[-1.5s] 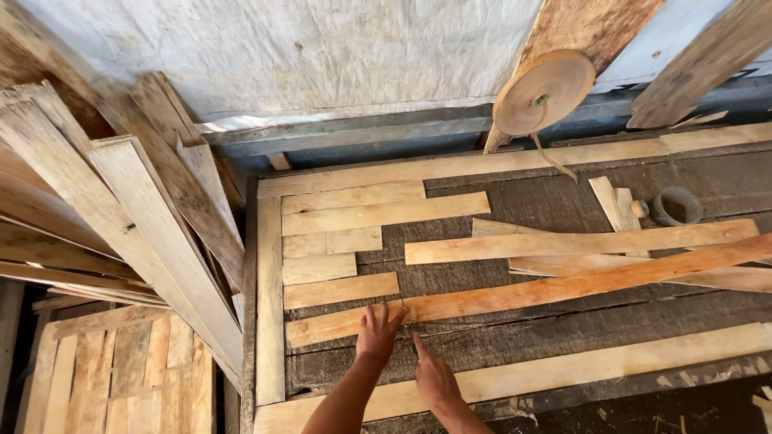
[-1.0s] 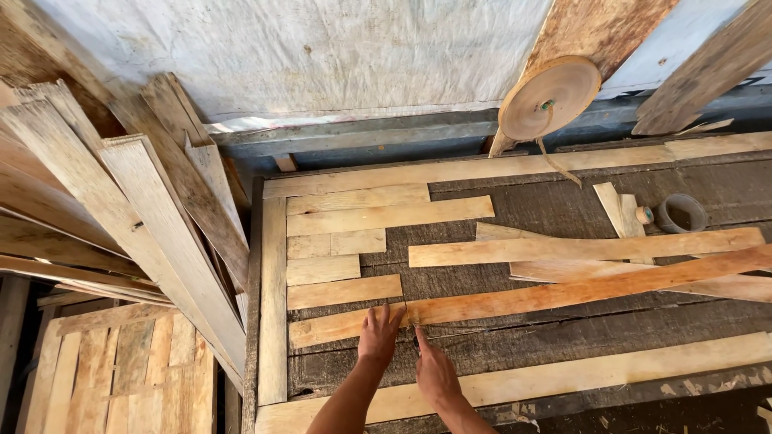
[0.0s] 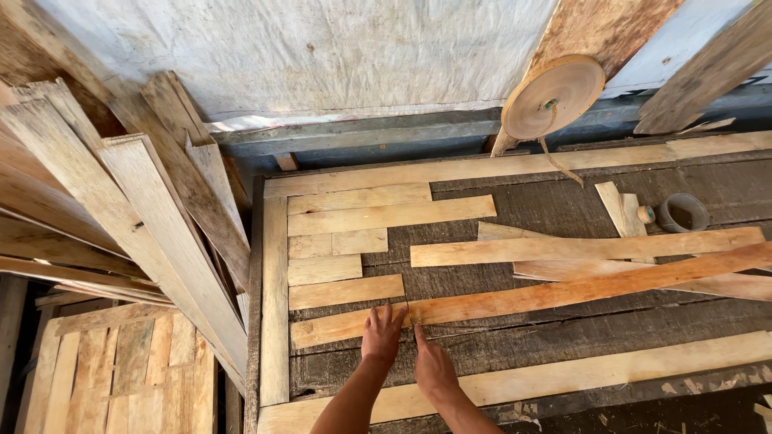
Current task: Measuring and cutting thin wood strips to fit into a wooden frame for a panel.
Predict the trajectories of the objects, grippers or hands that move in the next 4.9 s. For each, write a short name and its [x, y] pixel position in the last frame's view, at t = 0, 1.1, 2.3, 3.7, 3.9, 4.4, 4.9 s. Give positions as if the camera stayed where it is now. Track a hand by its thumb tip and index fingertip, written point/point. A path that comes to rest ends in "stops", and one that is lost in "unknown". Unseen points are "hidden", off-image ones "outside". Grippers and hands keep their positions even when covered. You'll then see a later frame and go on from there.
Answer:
red utility knife: [415, 323] [416, 318] [435, 338] [420, 302] stops
left hand: [385, 342]/[403, 306] [381, 342]/[394, 305] [377, 343]/[394, 305] [320, 344]/[331, 317] [325, 343]/[334, 318] [318, 334]/[337, 305] [311, 339]/[336, 308]
right hand: [424, 354]/[423, 324] [424, 354]/[424, 321] [433, 354]/[440, 352] [411, 317]/[418, 315] stops

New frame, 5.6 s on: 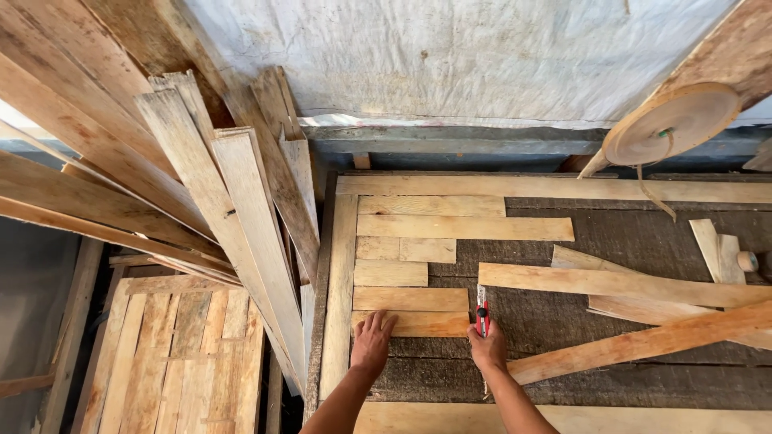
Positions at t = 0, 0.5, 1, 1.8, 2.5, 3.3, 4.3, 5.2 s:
red utility knife: [482, 317] [506, 332] [588, 368] [685, 381] [712, 343] [688, 423] [587, 375] [538, 363]
long orange wood strip: [663, 340] [663, 340] [663, 340] [710, 340] [659, 306] [634, 346] [561, 376] [557, 366]
left hand: [370, 342]/[394, 314] [431, 338]/[414, 348] [511, 355]/[496, 351] [572, 362]/[564, 360] [597, 385]/[588, 384] [585, 389]/[561, 396] [484, 385]/[488, 349] [472, 378]/[472, 343]
right hand: [469, 326]/[475, 328] [491, 334]/[497, 347] [571, 364]/[562, 364] [671, 374]/[662, 369] [691, 335]/[685, 333] [677, 425]/[660, 432] [587, 378]/[589, 365] [539, 384]/[538, 352]

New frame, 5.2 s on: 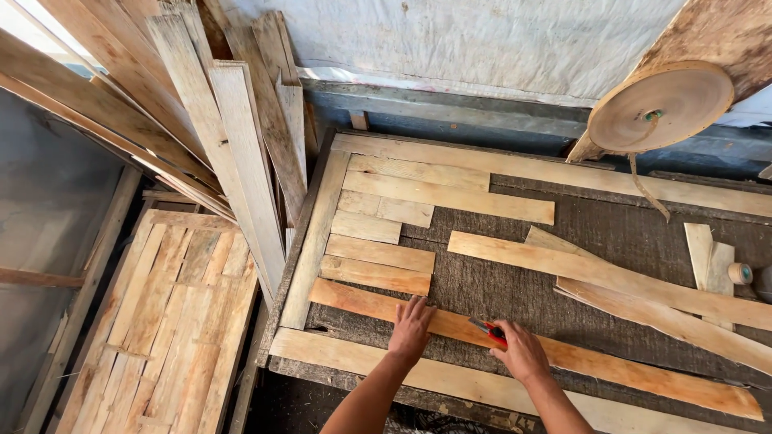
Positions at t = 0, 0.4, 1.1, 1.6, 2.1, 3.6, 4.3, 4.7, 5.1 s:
red utility knife: [495, 334] [498, 326] [499, 322] [498, 321] [499, 323] [553, 348] [524, 345] [515, 332] [509, 328]
long orange wood strip: [519, 345] [524, 339] [525, 331] [526, 330] [528, 331] [513, 326] [523, 330] stops
left hand: [427, 335]/[434, 304] [404, 327]/[412, 303] [402, 323]/[411, 300] [407, 326]/[411, 301] [408, 328]/[412, 302] [438, 346]/[434, 311] stops
right hand: [491, 354]/[497, 324] [494, 347]/[500, 318] [494, 339]/[500, 311] [493, 340]/[499, 312] [493, 340]/[499, 313] [547, 344]/[550, 339] [521, 348]/[524, 333] [509, 346]/[522, 316] [505, 340]/[517, 311]

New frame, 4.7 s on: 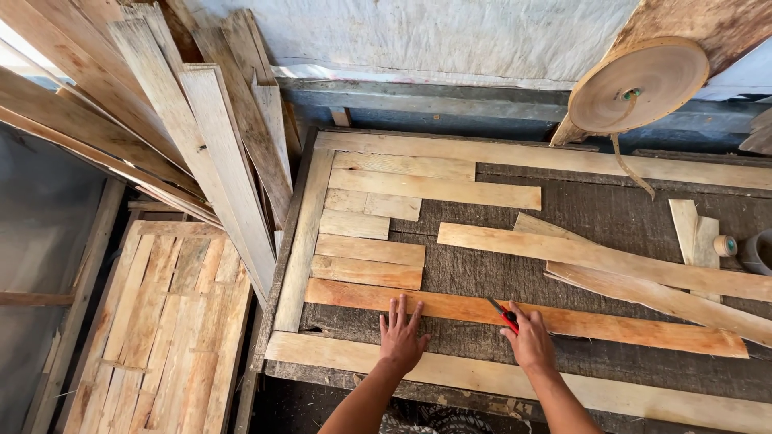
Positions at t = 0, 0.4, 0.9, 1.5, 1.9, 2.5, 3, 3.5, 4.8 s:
red utility knife: [507, 317] [501, 314] [503, 315] [514, 331] [534, 329] [516, 324] [516, 329] [508, 320] [525, 320]
left hand: [428, 336]/[420, 299] [427, 337]/[420, 300] [428, 338]/[421, 299] [425, 335]/[419, 299] [451, 343]/[448, 309] [491, 351]/[481, 309] [489, 347]/[488, 307] [482, 343]/[484, 307] [487, 338]/[486, 304]
right hand: [501, 332]/[513, 301] [497, 326]/[507, 297] [495, 326]/[511, 298] [510, 336]/[515, 325] [528, 334]/[533, 321] [513, 333]/[516, 337] [513, 347]/[525, 320] [508, 345]/[517, 314] [527, 347]/[534, 312]

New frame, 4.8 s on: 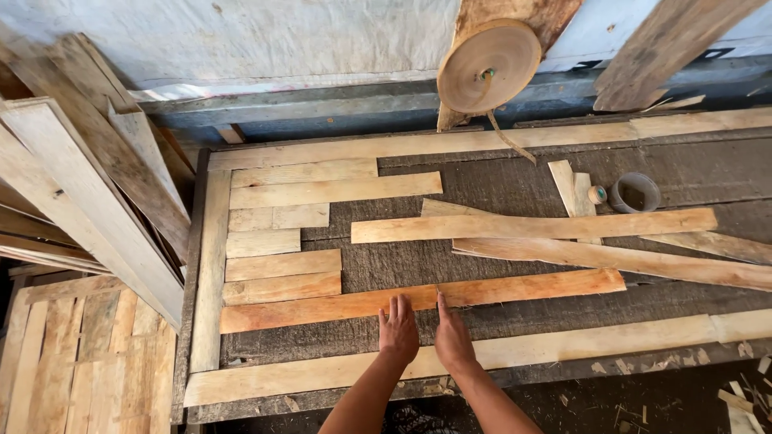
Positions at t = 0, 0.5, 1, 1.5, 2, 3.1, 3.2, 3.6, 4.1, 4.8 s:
left hand: [411, 327]/[405, 295] [414, 332]/[419, 297] stops

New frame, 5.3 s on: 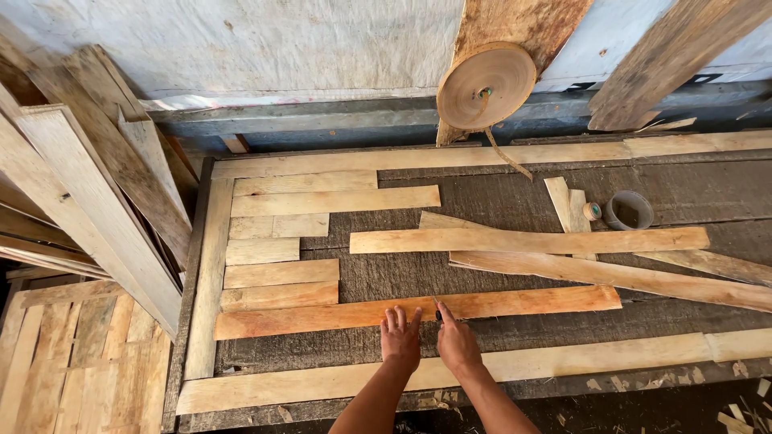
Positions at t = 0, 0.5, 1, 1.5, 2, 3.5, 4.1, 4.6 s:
red utility knife: [438, 312] [438, 312] [436, 314] [442, 341] [437, 311] [440, 329] [440, 312] [438, 312]
right hand: [443, 328]/[444, 301] [442, 328]/[443, 299] [443, 329]/[442, 301] [449, 358]/[447, 331] [441, 326]/[444, 298] [448, 358]/[448, 326] [444, 329]/[447, 300] [443, 328]/[446, 300]

